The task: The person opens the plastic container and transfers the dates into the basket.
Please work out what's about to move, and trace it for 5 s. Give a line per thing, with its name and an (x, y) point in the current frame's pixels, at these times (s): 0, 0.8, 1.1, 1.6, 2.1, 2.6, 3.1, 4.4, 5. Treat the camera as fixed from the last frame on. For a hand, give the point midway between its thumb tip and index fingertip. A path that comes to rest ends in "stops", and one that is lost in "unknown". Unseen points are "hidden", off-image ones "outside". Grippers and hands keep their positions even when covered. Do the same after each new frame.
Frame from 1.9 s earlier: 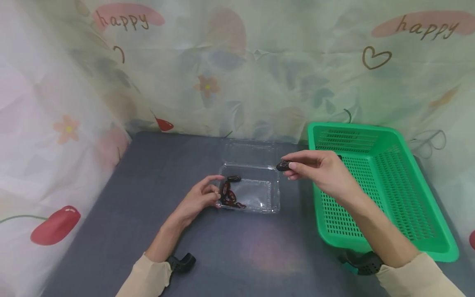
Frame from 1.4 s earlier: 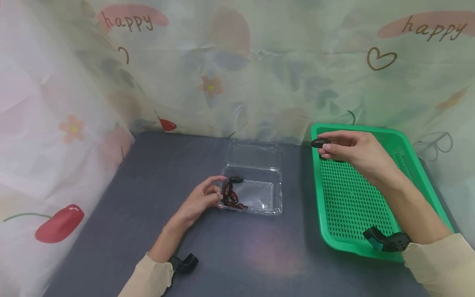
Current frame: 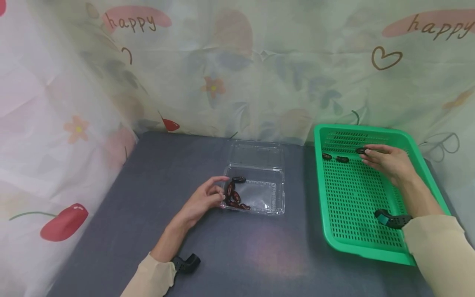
dark brown date: (361, 151) (359, 161) stops
right hand: (358, 148) (359, 157) (358, 158) (360, 155) (356, 143) (347, 139) (323, 147) (260, 173) (247, 185)

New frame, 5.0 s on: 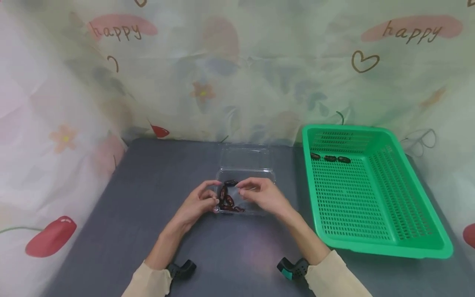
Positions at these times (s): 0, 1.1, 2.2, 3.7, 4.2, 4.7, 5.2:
dark brown date: (238, 210) (235, 210) (237, 198) (300, 152) (316, 147) (317, 157) (318, 164)
right hand: (239, 188) (237, 207) (235, 195) (296, 152) (313, 146) (318, 155) (319, 161)

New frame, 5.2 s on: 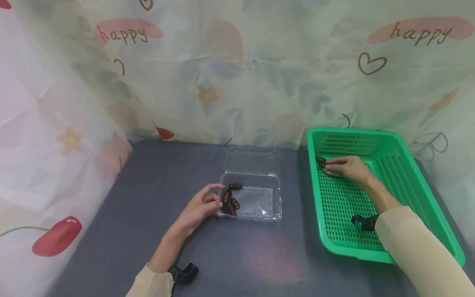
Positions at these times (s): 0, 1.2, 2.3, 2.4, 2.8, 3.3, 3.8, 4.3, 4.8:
right hand: (324, 164) (325, 159) (293, 151) (287, 153) (269, 160) (251, 172) (245, 185) (241, 192) (237, 199)

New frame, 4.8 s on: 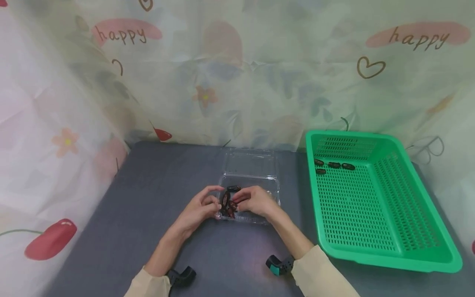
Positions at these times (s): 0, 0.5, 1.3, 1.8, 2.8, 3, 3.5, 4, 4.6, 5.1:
reddish-brown date: (234, 205) (233, 205) (235, 193) (241, 182) (287, 165) (300, 160) (322, 153) (335, 156) (335, 164) (336, 171)
right hand: (235, 201) (232, 205) (236, 190) (239, 181) (284, 165) (297, 158) (319, 152) (330, 153) (335, 164) (336, 169)

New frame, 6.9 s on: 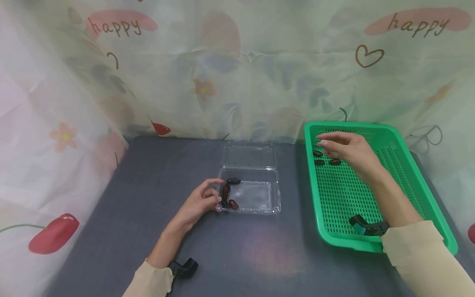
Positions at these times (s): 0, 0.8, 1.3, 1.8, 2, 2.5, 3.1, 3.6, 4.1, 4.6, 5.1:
reddish-brown date: (233, 205) (233, 205) (233, 205) (233, 205) (233, 205) (233, 205) (234, 204) (233, 204) (232, 205) (233, 194) (243, 178)
right hand: (317, 140) (272, 156) (249, 164) (240, 178) (238, 183) (236, 195) (235, 201) (232, 204) (233, 204) (233, 191) (242, 175)

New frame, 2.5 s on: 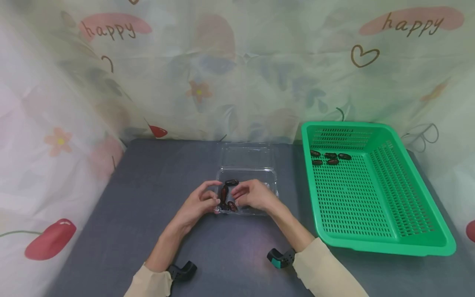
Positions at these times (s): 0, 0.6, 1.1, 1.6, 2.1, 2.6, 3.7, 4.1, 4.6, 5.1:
reddish-brown date: (232, 206) (232, 205) (231, 205) (230, 207) (231, 196) (240, 180) (291, 151) (310, 146) (331, 144) (345, 150)
right hand: (234, 197) (233, 203) (230, 205) (231, 205) (231, 193) (239, 177) (289, 149) (308, 145) (329, 143) (341, 147)

